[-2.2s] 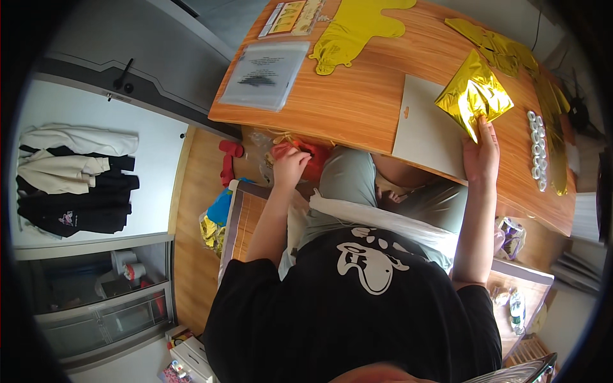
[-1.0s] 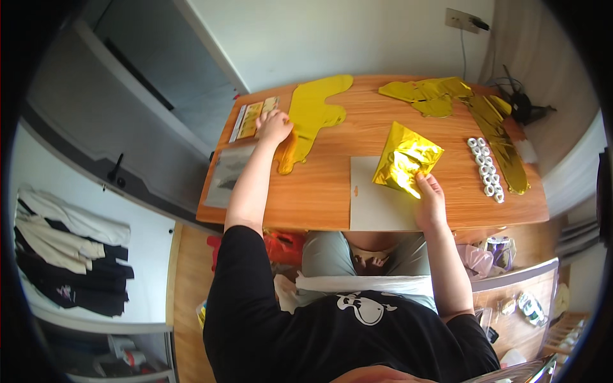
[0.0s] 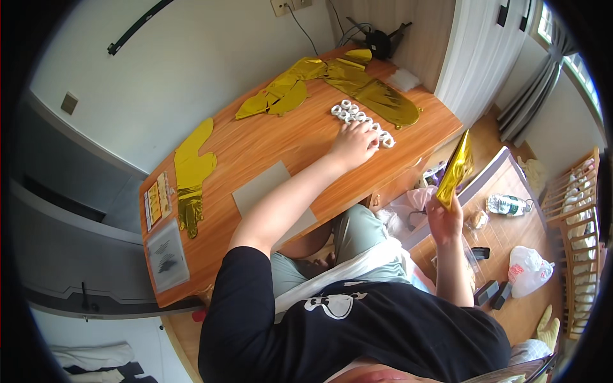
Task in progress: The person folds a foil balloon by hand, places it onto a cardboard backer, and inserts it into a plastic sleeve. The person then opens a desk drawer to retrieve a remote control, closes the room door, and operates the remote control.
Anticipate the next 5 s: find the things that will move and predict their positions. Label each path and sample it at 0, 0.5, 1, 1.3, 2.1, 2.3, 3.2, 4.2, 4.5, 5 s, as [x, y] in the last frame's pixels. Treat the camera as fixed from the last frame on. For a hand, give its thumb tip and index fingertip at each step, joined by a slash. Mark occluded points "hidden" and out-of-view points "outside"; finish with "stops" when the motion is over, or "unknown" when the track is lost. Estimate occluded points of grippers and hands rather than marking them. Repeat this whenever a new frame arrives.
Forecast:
folded gold foil balloon: [456, 169] [362, 176] [277, 202] [278, 201] [285, 205] [286, 205] [276, 211] stops
small white ribbon roll: [372, 137] [283, 190] [294, 189] [301, 189] hidden hidden hidden hidden hidden hidden
left hand: [375, 147]/[372, 144] [287, 198]/[282, 194] [261, 230]/[246, 209] [270, 220]/[251, 199] [287, 229]/[282, 195] [285, 232]/[285, 198] unknown
right hand: [451, 190]/[444, 180] [380, 184]/[376, 180] [294, 200]/[293, 181] [298, 198]/[295, 177] [303, 219]/[282, 185] [312, 221]/[284, 184] [276, 220]/[269, 180] [279, 231]/[273, 187] unknown

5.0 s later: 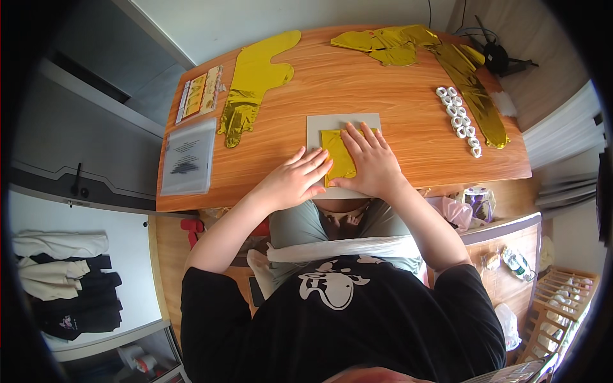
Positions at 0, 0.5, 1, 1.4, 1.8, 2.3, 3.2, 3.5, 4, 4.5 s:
folded gold foil balloon: [342, 156] [343, 152] [342, 151] [346, 149] [344, 152] [343, 152] hidden hidden [341, 153] [356, 152]
clear plastic sleeve: hidden hidden hidden hidden hidden hidden [193, 157] [179, 161] [252, 172] [273, 157]
left hand: [323, 192]/[332, 161] [316, 184]/[327, 161] [313, 199]/[327, 179] [305, 278]/[331, 215] outside [189, 317]/[141, 276] [192, 142]/[187, 138] [180, 144]/[181, 141] [261, 159]/[246, 148] [295, 168]/[280, 144]

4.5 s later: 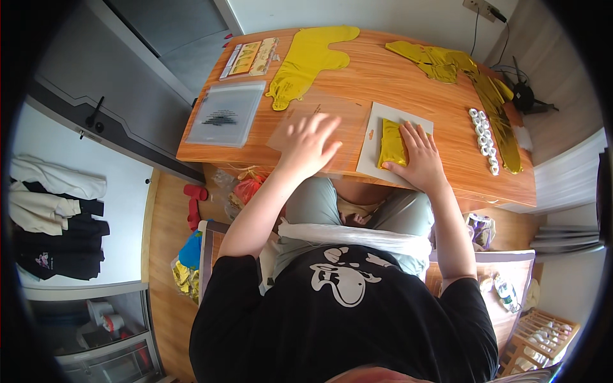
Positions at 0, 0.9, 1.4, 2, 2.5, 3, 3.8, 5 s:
folded gold foil balloon: [394, 145] [395, 129] [396, 122] [390, 148] [386, 146] [379, 142] [368, 137] [369, 139]
gray cardboard backer: [395, 146] [397, 132] [398, 125] [392, 146] [390, 145] [383, 142] [371, 138] [364, 141]
clear plastic sleeve: [318, 129] [323, 141] [325, 141] [328, 138] [330, 135] [331, 134] [329, 133] [333, 138]
left hand: [337, 144]/[327, 120] [364, 149]/[349, 113] [352, 143]/[345, 118] [361, 140]/[351, 114] [358, 134]/[355, 112] [354, 134]/[353, 113] [351, 140]/[351, 110] [355, 144]/[352, 116]

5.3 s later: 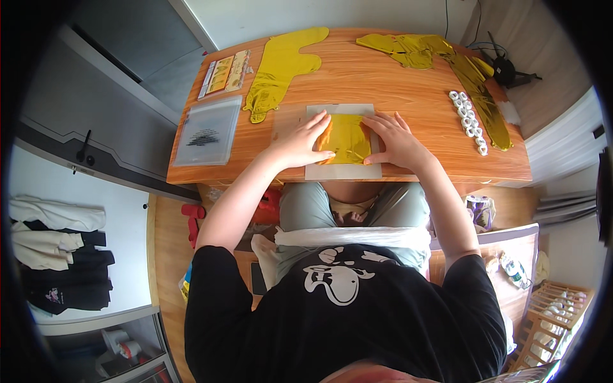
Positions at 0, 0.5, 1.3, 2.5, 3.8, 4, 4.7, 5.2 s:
folded gold foil balloon: [345, 139] [337, 140] [335, 141] [311, 145] [326, 138] [326, 143] [332, 147] [338, 149]
gray cardboard backer: [342, 141] [333, 142] [329, 143] [311, 149] [333, 146] [329, 150] [333, 150] [334, 149]
clear plastic sleeve: [314, 142] [315, 142] [316, 143] [314, 150] [337, 149] stops
thin clear straw: hidden hidden hidden hidden hidden hidden [388, 165] [377, 142]
right hand: [367, 162]/[365, 120] [356, 163]/[354, 118] [360, 167]/[356, 121] [355, 159]/[355, 143] [506, 116]/[509, 119] [476, 119]/[476, 117] [403, 167]/[407, 164] [386, 149]/[390, 148]

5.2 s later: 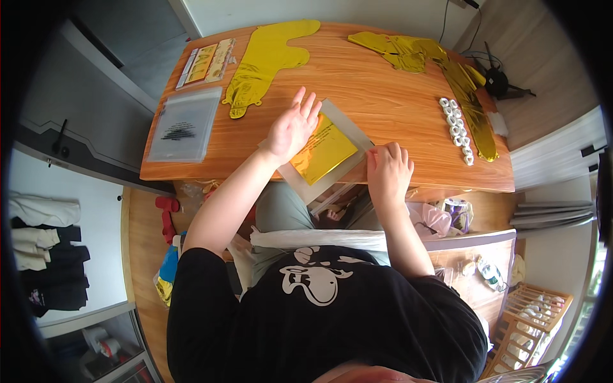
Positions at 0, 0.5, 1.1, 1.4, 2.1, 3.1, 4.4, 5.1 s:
folded gold foil balloon: [321, 150] [323, 149] [324, 148] [326, 147] [329, 144] hidden hidden [343, 114]
gray cardboard backer: [317, 150] [319, 150] [318, 150] [318, 150] [322, 147] hidden hidden [345, 118]
clear plastic sleeve: [320, 155] [322, 154] [321, 154] [321, 153] [325, 151] [342, 127] [340, 127] [344, 123]
thin clear straw: [362, 146] [362, 146] [352, 137] [346, 133] hidden hidden hidden hidden
left hand: [297, 102]/[305, 88] [323, 120]/[323, 95] [340, 160]/[325, 116] [340, 161]/[319, 113] [344, 158]/[326, 111] unknown
right hand: [371, 154]/[375, 153] [372, 158]/[375, 155] [367, 153]/[371, 153] [365, 156]/[366, 150] [359, 178]/[361, 165] [329, 174]/[329, 171] stops

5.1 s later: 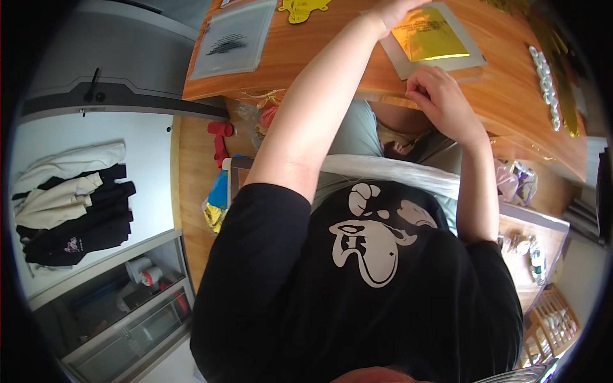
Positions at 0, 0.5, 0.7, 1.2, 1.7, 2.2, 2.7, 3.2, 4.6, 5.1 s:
folded gold foil balloon: [429, 34] [431, 40] [432, 40] [429, 39] [430, 41] [415, 43] [431, 42] [411, 44] [421, 86] [410, 89]
gray cardboard backer: [431, 39] [433, 47] [435, 47] [432, 46] [434, 48] [410, 41] [427, 40] [407, 44] [421, 89] [411, 90]
clear plastic sleeve: [432, 43] [435, 53] [437, 53] [435, 53] [438, 54] [412, 45] [428, 44] [409, 47] [421, 90] [411, 91]
thin adhesive backing strip: hidden hidden hidden hidden hidden hidden [499, 44] [483, 34] hidden hidden
left hand: outside outside outside outside outside [424, 35]/[427, 14] [442, 39]/[445, 18] [421, 41]/[423, 19] [374, 167]/[395, 105] [362, 125]/[365, 119]
right hand: [414, 92]/[417, 88] [417, 91]/[420, 88] [418, 91]/[421, 88] [418, 92]/[422, 89] [431, 81]/[431, 82] [515, 50]/[514, 55] [527, 42]/[527, 37] [528, 38]/[523, 29] [463, 141]/[461, 137] [456, 144]/[453, 134]

